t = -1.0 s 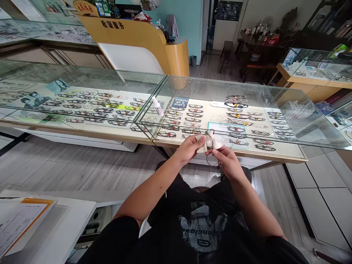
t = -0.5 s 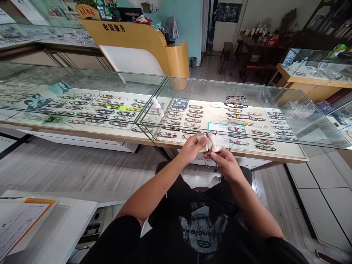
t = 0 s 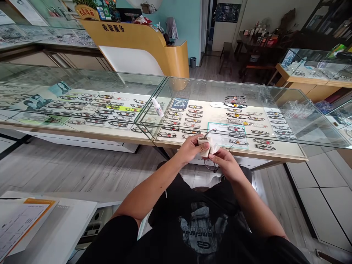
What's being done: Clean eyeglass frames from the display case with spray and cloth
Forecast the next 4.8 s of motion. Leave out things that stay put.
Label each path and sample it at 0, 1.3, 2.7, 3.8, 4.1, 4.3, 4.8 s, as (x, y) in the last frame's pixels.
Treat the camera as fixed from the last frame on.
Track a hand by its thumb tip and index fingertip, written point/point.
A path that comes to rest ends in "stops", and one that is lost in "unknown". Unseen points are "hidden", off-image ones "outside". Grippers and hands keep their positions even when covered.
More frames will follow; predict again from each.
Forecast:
beige cleaning cloth: (208, 144) (198, 140) (214, 162) (206, 154) (196, 146) (187, 146) (209, 161)
translucent gray round eyeglasses with red tag: (211, 152) (218, 155) (210, 148) (212, 161) (225, 157) (231, 148) (212, 146)
left hand: (212, 146)/(205, 146) (199, 148)/(201, 140) (212, 156)/(210, 152) (200, 153)/(211, 152) (188, 138)/(190, 142) (185, 137)/(185, 144) (205, 150)/(205, 157)
right hand: (209, 156)/(204, 153) (219, 150)/(219, 153) (214, 148)/(211, 147) (214, 157)/(217, 162) (224, 153)/(226, 159) (234, 146)/(235, 149) (213, 143)/(213, 148)

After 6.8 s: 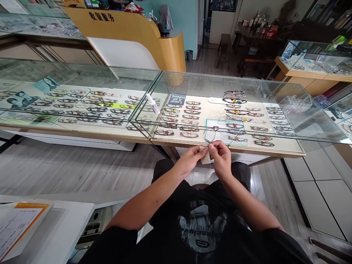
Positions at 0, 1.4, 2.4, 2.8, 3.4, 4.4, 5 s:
beige cleaning cloth: (206, 156) (205, 156) (208, 156) (210, 155) (209, 155) (198, 160) (203, 147)
translucent gray round eyeglasses with red tag: (210, 145) (210, 145) (212, 144) (213, 143) (212, 144) (210, 151) (208, 155)
left hand: (209, 147)/(207, 155) (210, 148)/(210, 153) (213, 151)/(213, 151) (215, 154)/(215, 151) (214, 150)/(214, 150) (199, 149)/(201, 157) (200, 146)/(204, 144)
right hand: (210, 144)/(210, 148) (211, 146)/(209, 149) (214, 144)/(213, 148) (216, 143)/(215, 147) (214, 143)/(212, 147) (216, 150)/(209, 148) (209, 153)/(209, 155)

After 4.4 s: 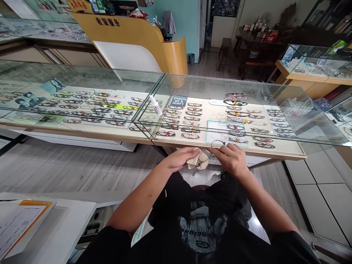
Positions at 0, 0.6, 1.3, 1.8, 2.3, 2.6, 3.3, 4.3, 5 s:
beige cleaning cloth: (199, 160) (204, 147) (203, 147) (205, 149) (205, 145) (206, 148) (204, 141) hidden (194, 113)
translucent gray round eyeglasses with red tag: (211, 152) (209, 155) (204, 155) (202, 158) (204, 156) (203, 156) (209, 152) (240, 143) (226, 140)
left hand: (201, 150)/(201, 157) (201, 146)/(205, 144) (206, 146)/(205, 145) (207, 145)/(201, 149) (206, 149)/(201, 140) (206, 143)/(202, 146) (209, 136)/(206, 140) unknown
right hand: (217, 151)/(210, 149) (210, 153)/(210, 155) (205, 153)/(206, 158) (204, 155)/(205, 161) (206, 154)/(208, 160) (207, 154)/(205, 160) (212, 148)/(209, 153) (247, 142)/(242, 142) (238, 138)/(233, 135)

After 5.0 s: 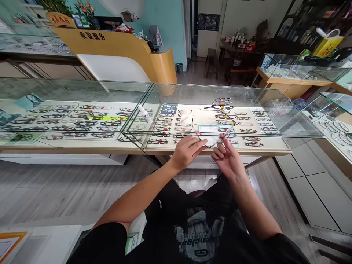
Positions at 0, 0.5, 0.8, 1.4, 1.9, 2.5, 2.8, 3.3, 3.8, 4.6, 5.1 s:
translucent gray round eyeglasses with red tag: (215, 142) (209, 130) (208, 136) (225, 25) hidden hidden hidden hidden hidden (219, 74) (197, 149)
left hand: (205, 147)/(208, 141) (190, 136)/(193, 135) (184, 138)/(185, 143) (163, 39)/(169, 42) unknown
right hand: (225, 139)/(221, 136) (224, 150)/(225, 141) (230, 137)/(226, 134) (297, 34)/(267, 57) unknown

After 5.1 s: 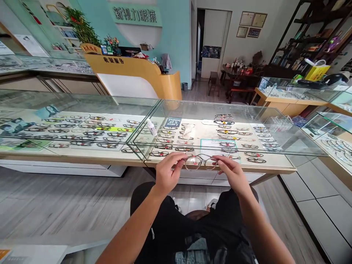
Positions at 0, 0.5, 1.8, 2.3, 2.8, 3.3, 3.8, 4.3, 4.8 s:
translucent gray round eyeglasses with red tag: (200, 161) (201, 165) (205, 176) (206, 171) (207, 163) (209, 155) (224, 118) (225, 114) (223, 115)
left hand: (183, 159)/(188, 157) (188, 158)/(189, 157) (195, 166)/(198, 166) (188, 156)/(194, 156) (204, 165)/(205, 168) (208, 157)/(207, 160) (223, 119)/(221, 120) (225, 122)/(224, 123) (225, 125)/(223, 125)
right hand: (218, 159)/(212, 157) (214, 162)/(210, 160) (210, 176)/(204, 175) (208, 173)/(205, 174) (208, 164)/(206, 162) (210, 164)/(209, 156) (244, 143)/(243, 141) (242, 147)/(241, 145) (243, 147)/(241, 145)

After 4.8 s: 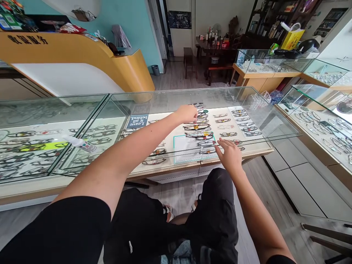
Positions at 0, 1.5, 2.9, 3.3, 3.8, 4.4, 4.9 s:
black round eyeglasses with orange tag: (199, 117) (164, 117) (153, 136) (154, 137) (151, 138) stops
left hand: (195, 120)/(194, 120) (161, 116)/(162, 118) (151, 138)/(153, 140) stops
right hand: (217, 146)/(216, 142) (192, 137)/(195, 142) (156, 138)/(160, 140) (157, 137)/(162, 139) (181, 125)/(166, 131) (172, 127)/(169, 133) (159, 134)/(166, 136)

